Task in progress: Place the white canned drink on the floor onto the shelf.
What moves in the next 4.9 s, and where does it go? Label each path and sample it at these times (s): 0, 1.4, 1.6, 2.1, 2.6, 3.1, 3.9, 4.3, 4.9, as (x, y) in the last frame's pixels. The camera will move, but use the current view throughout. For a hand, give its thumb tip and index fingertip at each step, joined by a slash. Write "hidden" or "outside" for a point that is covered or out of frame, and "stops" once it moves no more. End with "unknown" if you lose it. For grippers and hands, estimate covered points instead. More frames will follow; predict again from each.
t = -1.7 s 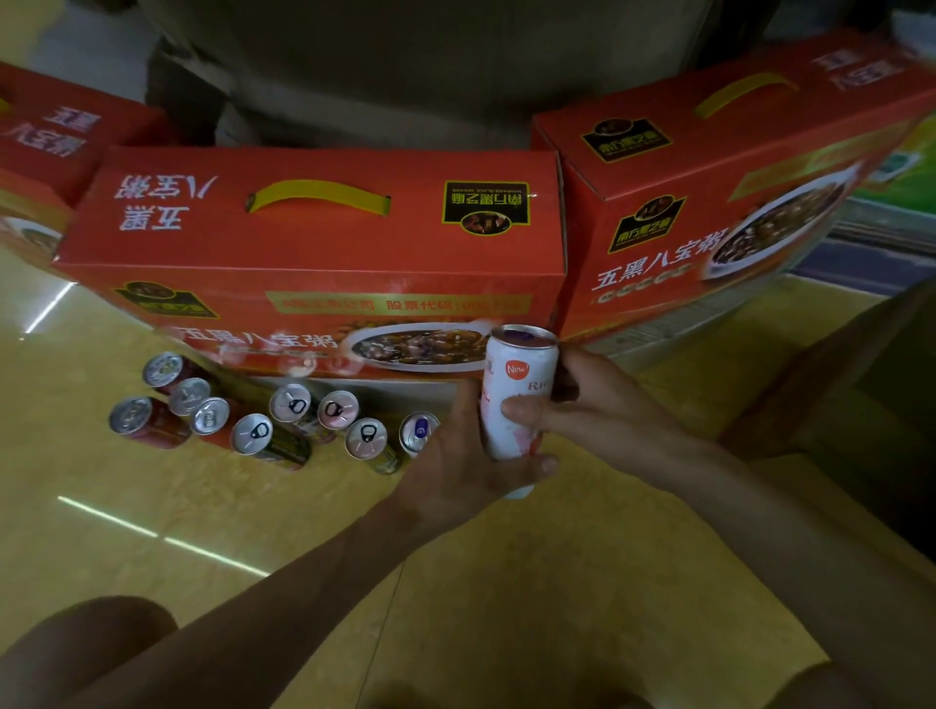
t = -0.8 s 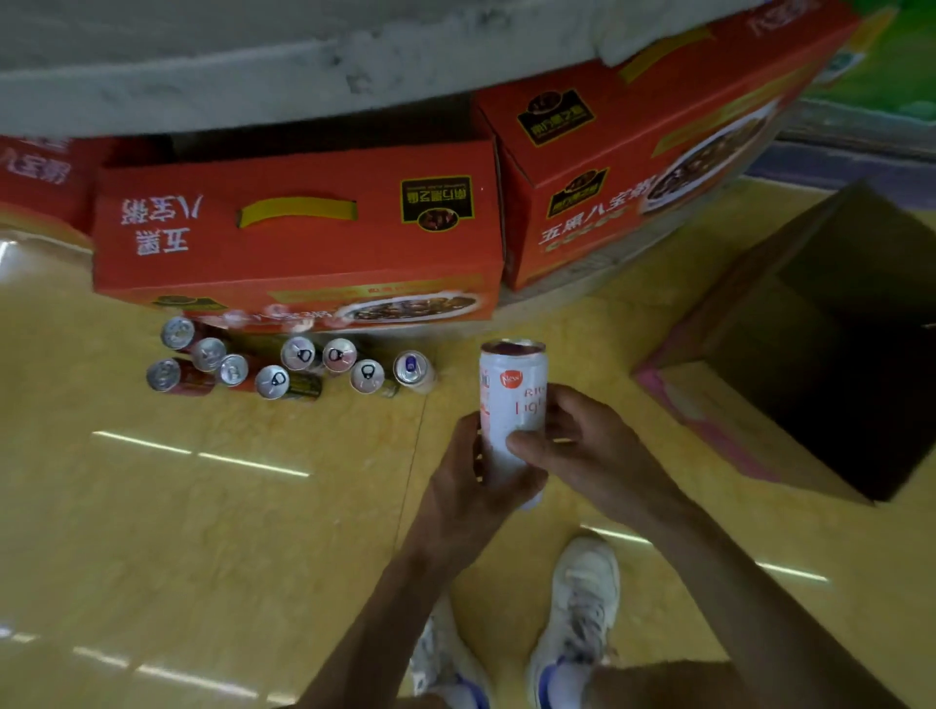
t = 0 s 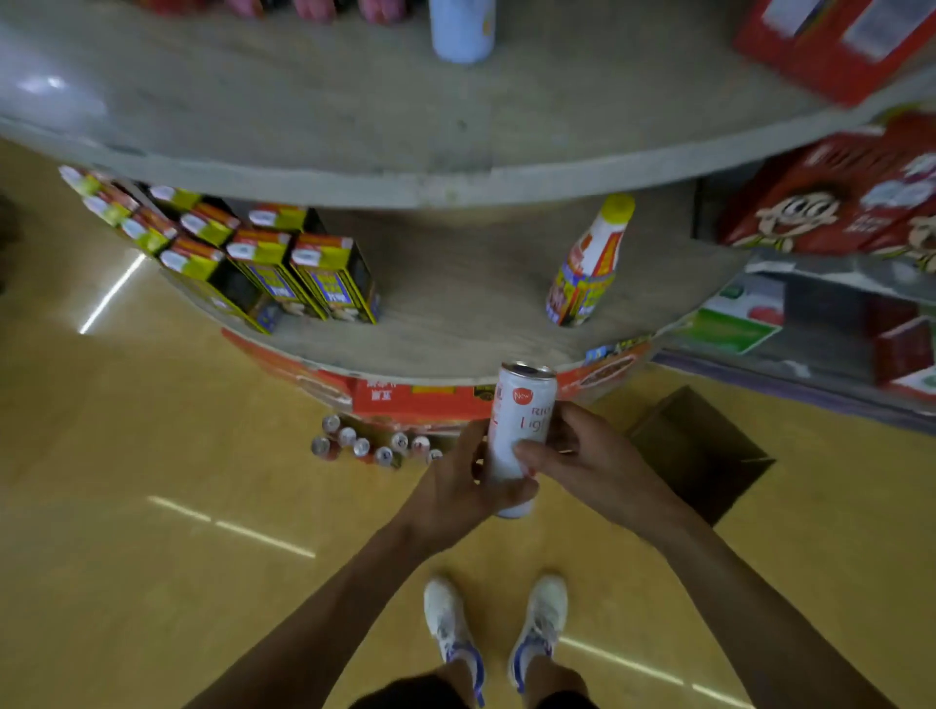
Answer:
white RIO Light can: (519, 434) (591, 15) (585, 6) outside outside outside outside stops
left hand: (529, 484)/(512, 437) (614, 76)/(588, 1) (603, 68)/(577, 6) (595, 7)/outside outside (584, 13)/outside (476, 215)/(483, 203) (428, 415)/(431, 391) (464, 483)/(453, 460)
right hand: (514, 450)/(523, 424) (605, 5)/outside (601, 0)/outside outside outside outside (502, 198)/(500, 200) (458, 407)/(454, 403) (481, 477)/(481, 459)

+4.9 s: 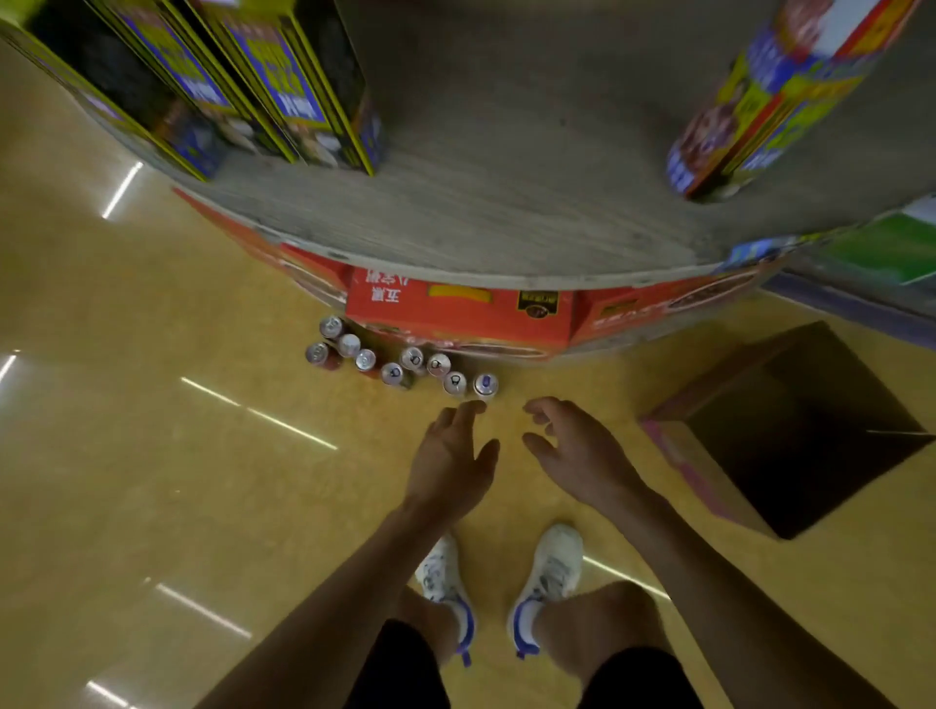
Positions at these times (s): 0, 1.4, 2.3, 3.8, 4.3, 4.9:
white RIO Light can: (486, 387) (497, 388) (515, 389) hidden hidden hidden
left hand: (494, 439)/(480, 401) (498, 392)/(501, 370) (526, 418)/(528, 386) unknown
right hand: (523, 432)/(524, 403) (500, 408)/(503, 375) (507, 392)/(516, 365) unknown

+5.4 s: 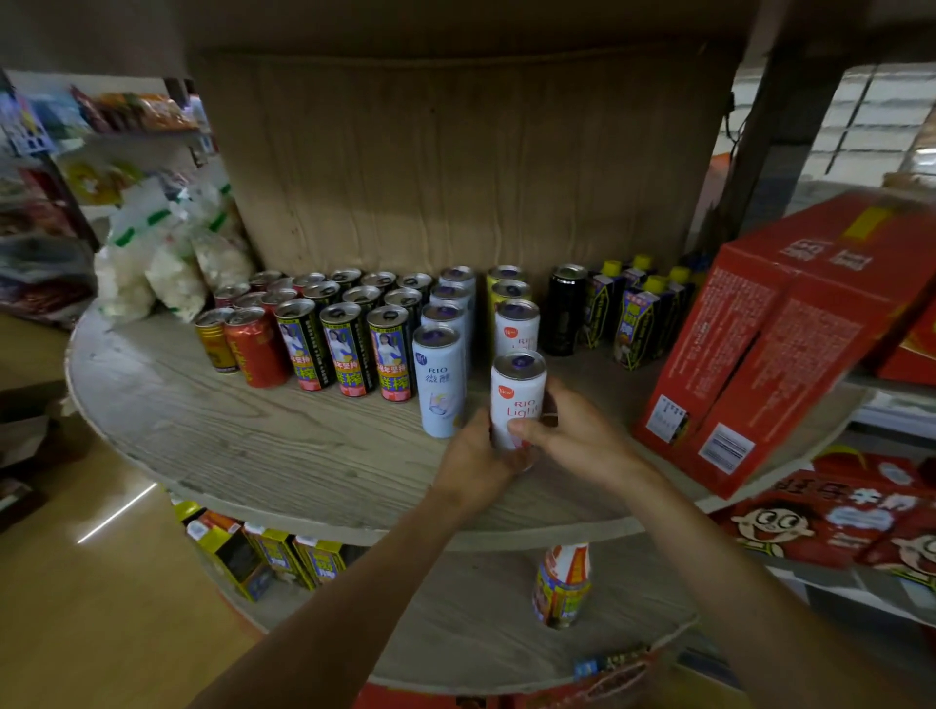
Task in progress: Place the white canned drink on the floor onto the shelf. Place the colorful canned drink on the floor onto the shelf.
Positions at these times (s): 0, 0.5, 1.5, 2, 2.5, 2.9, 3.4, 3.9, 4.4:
white RIO Light can: (518, 406) (520, 373) (518, 378) stops
left hand: (533, 455)/(513, 418) (533, 422)/(499, 372) (528, 438)/(505, 389) (503, 467)/(488, 415) (342, 547)/(350, 539) (258, 701)/(269, 670) outside outside outside
right hand: (511, 427)/(515, 381) (506, 413)/(518, 376) (512, 425)/(521, 387) (510, 454)/(514, 435) (369, 546)/(365, 551) (287, 706)/outside outside outside outside

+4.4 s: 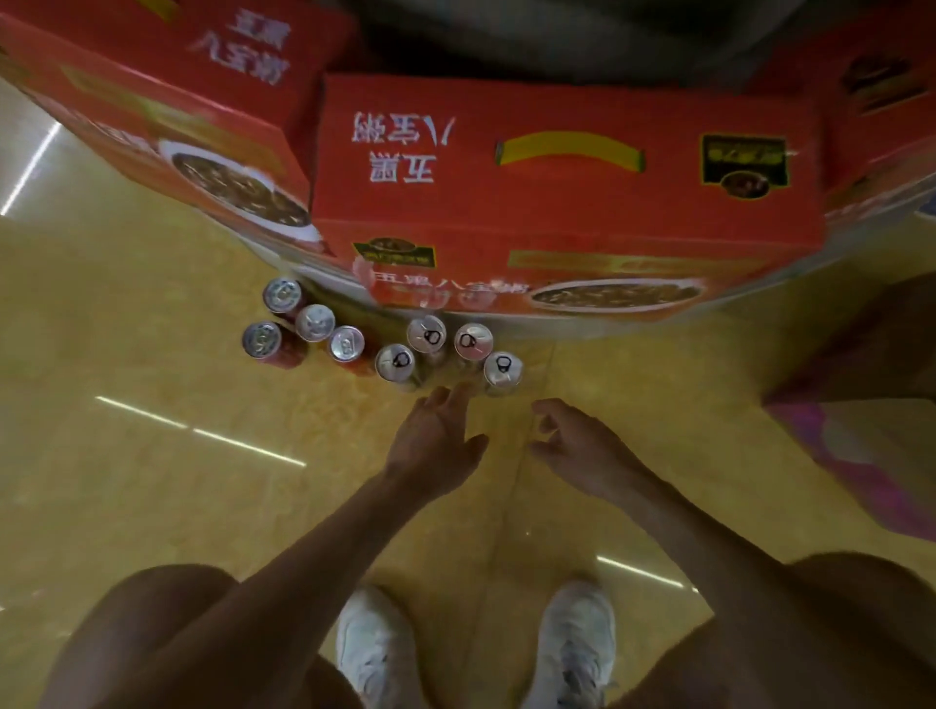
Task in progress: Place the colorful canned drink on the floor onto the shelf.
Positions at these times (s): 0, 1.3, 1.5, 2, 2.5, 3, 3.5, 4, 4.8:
colorful coconut drink can: (503, 373) (507, 363) (513, 354) (520, 369) (525, 398) hidden hidden hidden hidden
left hand: (485, 438)/(475, 381) (535, 393)/(527, 346) (534, 402)/(513, 352) (538, 410)/(531, 369) (548, 452)/(533, 425) unknown
right hand: (528, 446)/(531, 407) (513, 346)/(510, 306) (502, 349)/(503, 311) (524, 347)/(510, 320) (510, 391)/(512, 365) unknown

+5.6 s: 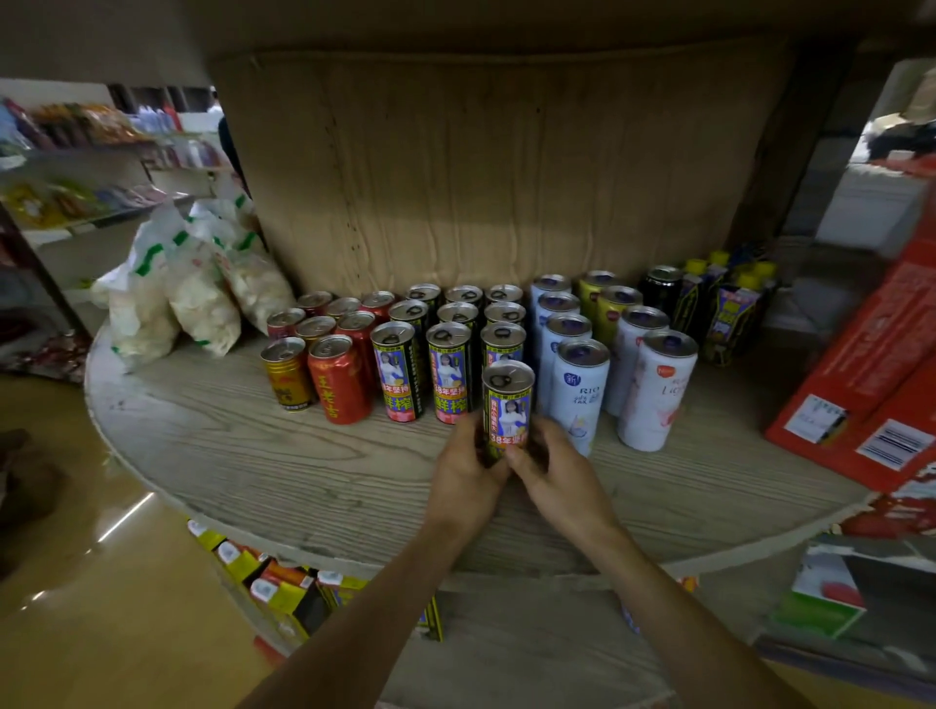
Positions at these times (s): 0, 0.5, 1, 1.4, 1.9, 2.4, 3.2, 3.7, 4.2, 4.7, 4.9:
left hand: (518, 455)/(495, 416) (523, 438)/(497, 403) (522, 438)/(491, 394) (511, 456)/(468, 400) (408, 597)/(427, 557) outside outside outside outside outside outside
right hand: (508, 449)/(519, 417) (523, 455)/(527, 406) (524, 466)/(526, 411) (524, 480)/(530, 418) (461, 589)/(452, 564) outside outside outside outside outside outside

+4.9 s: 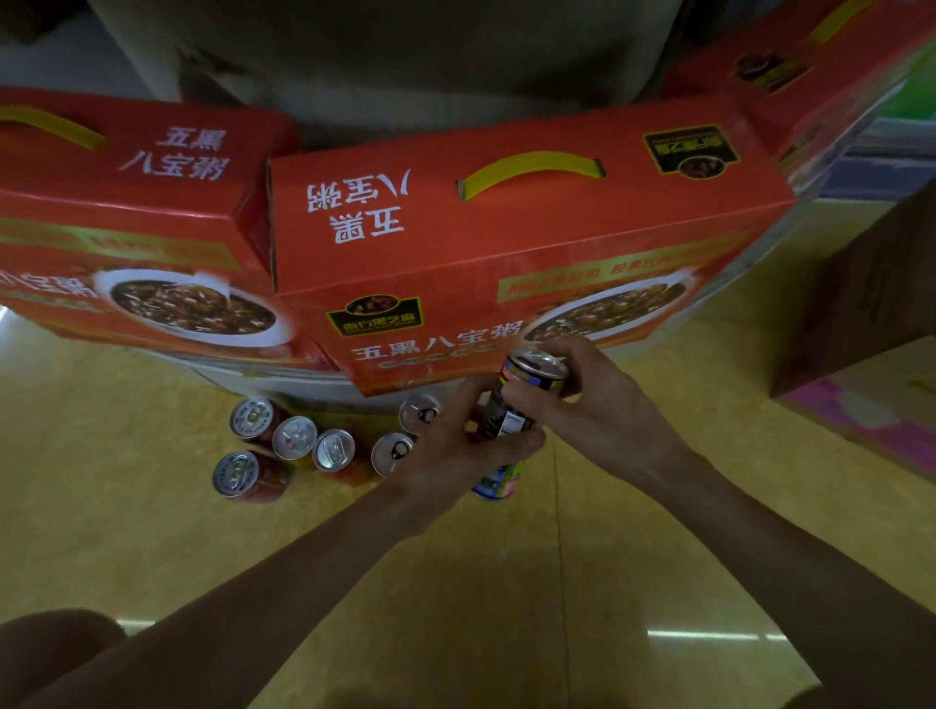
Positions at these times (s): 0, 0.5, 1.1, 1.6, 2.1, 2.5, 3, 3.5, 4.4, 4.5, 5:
colorful coconut drink can: (515, 421) (535, 408) (537, 398) (532, 406) (523, 408) (512, 401) (530, 588) hidden hidden hidden hidden
left hand: (539, 430)/(523, 381) (557, 438)/(530, 399) (558, 450)/(550, 409) (566, 446)/(529, 398) (566, 457)/(521, 414) (556, 467)/(508, 421) outside/(507, 623) unknown
right hand: (511, 386)/(526, 345) (534, 372)/(541, 335) (538, 369)/(536, 339) (527, 376)/(527, 343) (519, 386)/(511, 360) (501, 407)/(499, 356) (503, 627)/(521, 540) unknown

